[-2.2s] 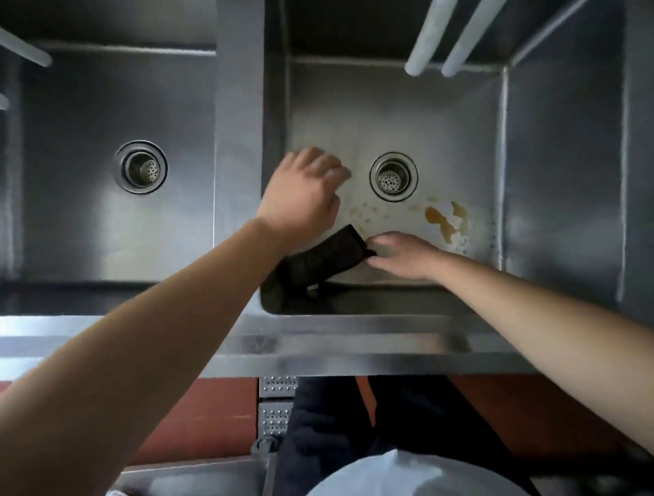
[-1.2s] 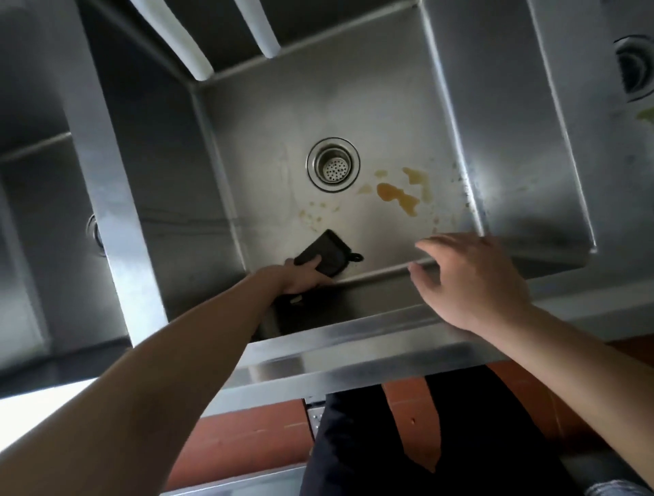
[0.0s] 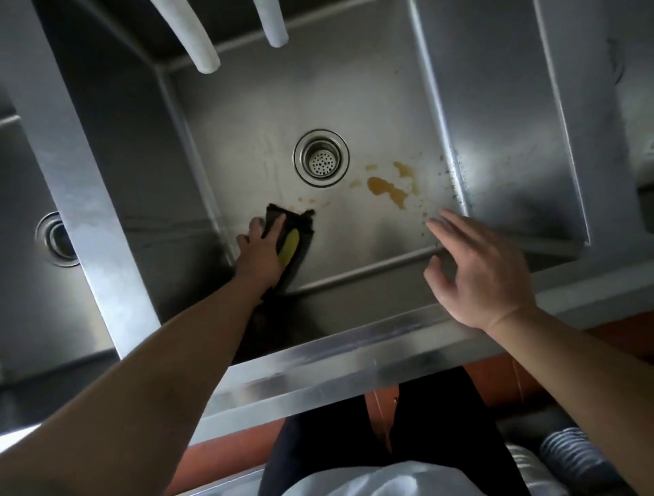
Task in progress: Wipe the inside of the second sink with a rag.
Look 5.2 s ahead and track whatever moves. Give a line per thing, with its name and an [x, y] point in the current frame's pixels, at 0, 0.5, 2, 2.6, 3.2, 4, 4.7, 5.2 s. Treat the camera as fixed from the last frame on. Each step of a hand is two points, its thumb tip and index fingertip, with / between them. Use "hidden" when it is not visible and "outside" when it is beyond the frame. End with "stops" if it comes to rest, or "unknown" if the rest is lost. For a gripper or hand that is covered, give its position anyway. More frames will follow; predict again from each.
dark gray rag: [288, 245] [279, 234] [435, 178] [411, 199] [315, 65] [400, 41] [394, 36] [420, 98]
left hand: [269, 261]/[282, 216] [266, 229]/[264, 208] [439, 197]/[445, 164] [418, 224]/[420, 184] [337, 78]/[308, 50] [417, 66]/[410, 27] [408, 57]/[403, 15] [438, 134]/[430, 84]
right hand: [436, 255]/[430, 225] [438, 255]/[434, 227] [504, 202]/[506, 153] [497, 14]/outside [484, 10]/outside [492, 2]/outside outside [511, 44]/outside

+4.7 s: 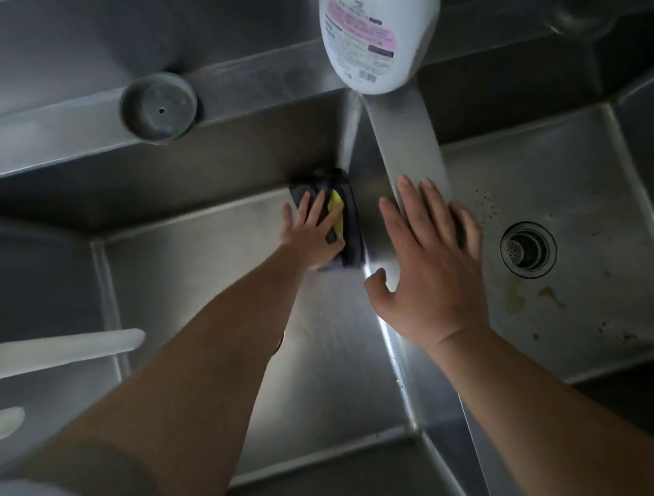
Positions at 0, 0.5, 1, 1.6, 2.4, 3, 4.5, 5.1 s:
dark gray rag: [329, 219] [354, 278] [380, 399] [208, 418] [201, 275] [190, 352] [332, 430] [414, 388]
left hand: [343, 239]/[338, 201] [375, 314]/[364, 266] [374, 435]/[397, 400] [218, 443]/[216, 403] [229, 288]/[208, 262] [210, 369]/[197, 337] [340, 443]/[334, 419] [421, 370]/[424, 362]
right hand: [380, 265]/[391, 198] [398, 325]/[404, 268] outside outside [276, 488]/[301, 444] outside/[287, 471] outside outside/[632, 479]

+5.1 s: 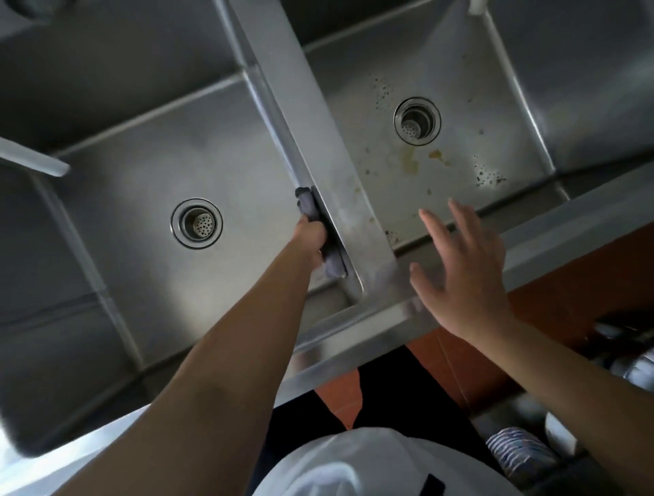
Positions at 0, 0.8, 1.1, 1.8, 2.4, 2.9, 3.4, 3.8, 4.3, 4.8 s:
dark gray rag: [323, 231] [332, 152] [353, 209] [288, 367] [63, 488] [201, 418] [375, 346] [535, 244] [518, 237] [452, 269]
left hand: [324, 215]/[329, 211] [346, 182]/[367, 139] [366, 236]/[381, 197] [317, 431]/[331, 372] outside outside/[149, 454] [314, 409]/[328, 360] [359, 346]/[330, 302] [366, 345]/[329, 314] [357, 341]/[316, 299]
right hand: [413, 262]/[426, 212] [451, 270]/[450, 227] [462, 278]/[462, 238] [340, 395]/[322, 348] outside/[99, 453] [248, 428]/[233, 397] [316, 395]/[310, 339] [510, 278]/[476, 235] [471, 263]/[450, 244] [437, 275]/[433, 280]

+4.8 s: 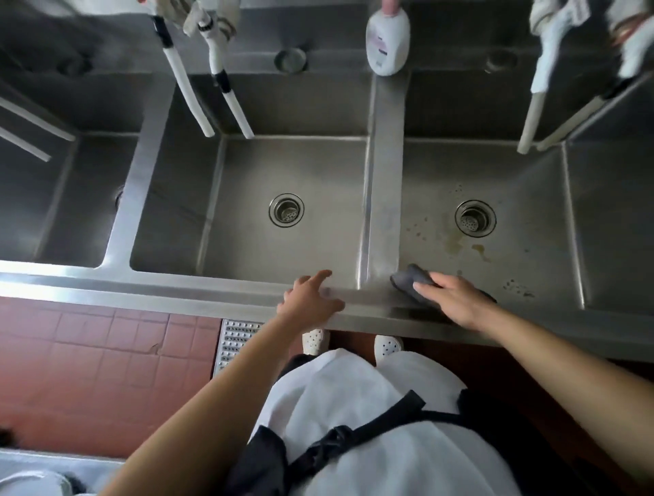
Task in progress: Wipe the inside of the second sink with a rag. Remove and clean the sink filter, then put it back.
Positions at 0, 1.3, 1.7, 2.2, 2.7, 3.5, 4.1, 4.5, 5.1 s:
dark gray rag: [427, 286] [395, 240] [388, 280] [384, 299] [373, 279] [300, 243] stops
perforated metal sink filter cup: [287, 212] [287, 212] [287, 212] [287, 212] [287, 212] [287, 212] [287, 212] [286, 210] [279, 226]
left hand: [344, 302]/[333, 267] [351, 209]/[366, 195] [354, 259]/[359, 247] [352, 302]/[346, 272] [337, 282]/[337, 269] [268, 236]/[267, 225] [283, 213]/[263, 187] [276, 212]/[274, 203] [274, 219]/[278, 211]
right hand: [414, 283]/[413, 290] [442, 220]/[437, 207] [420, 262]/[419, 250] [422, 316]/[423, 288] [402, 277]/[406, 265] [317, 232]/[334, 224] [309, 242]/[322, 221] [309, 241]/[322, 220] [292, 213]/[288, 221]

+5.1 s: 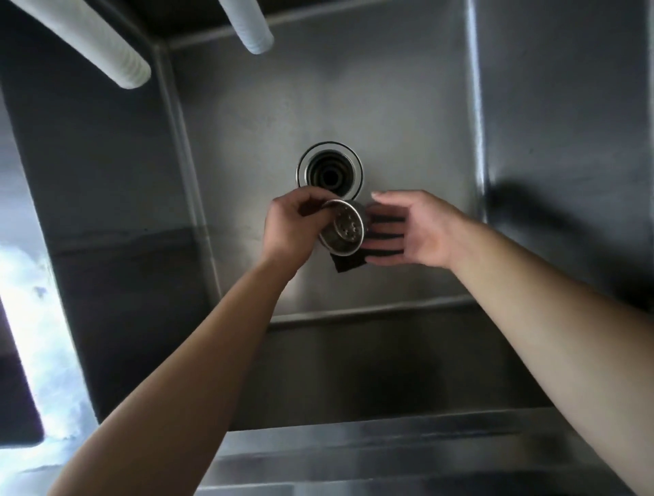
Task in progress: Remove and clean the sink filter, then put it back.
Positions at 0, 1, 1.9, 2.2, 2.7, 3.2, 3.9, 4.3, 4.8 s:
dark gray rag: [353, 260] [353, 260] [361, 239] [355, 245] [315, 309] [328, 296] [355, 226] [330, 218] [351, 233]
perforated metal sink filter cup: [342, 227] [358, 235] [396, 227] [378, 230] [356, 277] [348, 252] [380, 259] [376, 260] [377, 268]
left hand: [330, 215]/[336, 200] [269, 230]/[267, 212] [347, 242]/[340, 225] [343, 238]/[343, 218] [354, 283]/[360, 219] [376, 301]/[352, 296] [384, 251]/[319, 192] [361, 250]/[303, 205] [361, 262]/[343, 231]
right hand: [367, 200]/[360, 216] [366, 255]/[351, 212] [388, 252]/[397, 201] [376, 261]/[376, 207] [373, 315]/[345, 258] [361, 285]/[343, 223] [386, 257]/[358, 252] [371, 285]/[368, 231] [381, 260]/[358, 258]

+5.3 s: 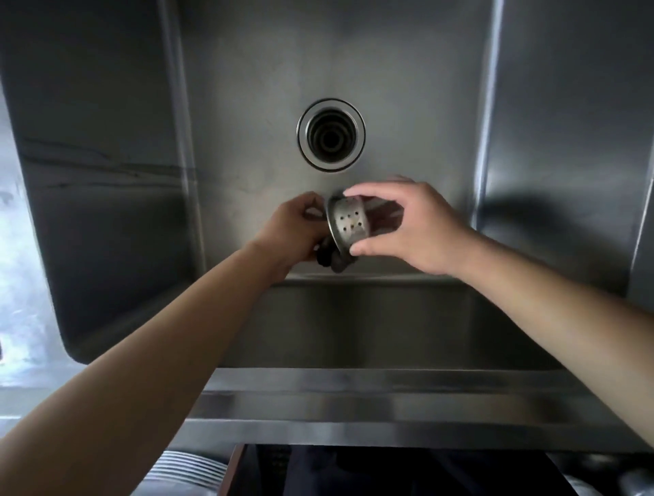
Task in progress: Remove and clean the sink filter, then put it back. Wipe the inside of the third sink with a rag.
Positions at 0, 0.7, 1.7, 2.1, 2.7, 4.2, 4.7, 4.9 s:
dark gray rag: [333, 254] [333, 228] [318, 235] [249, 212] [409, 66] outside outside outside
perforated metal sink filter cup: [347, 224] [333, 131] stops
left hand: [335, 231]/[335, 221] [338, 224]/[330, 207] [299, 227]/[299, 226] [287, 225]/[262, 196] [428, 114]/[429, 71] outside outside outside
right hand: [350, 252]/[345, 197] [329, 159]/[335, 100] [361, 206]/[355, 189] [370, 209]/[385, 190] [411, 244]/[418, 224] outside outside outside

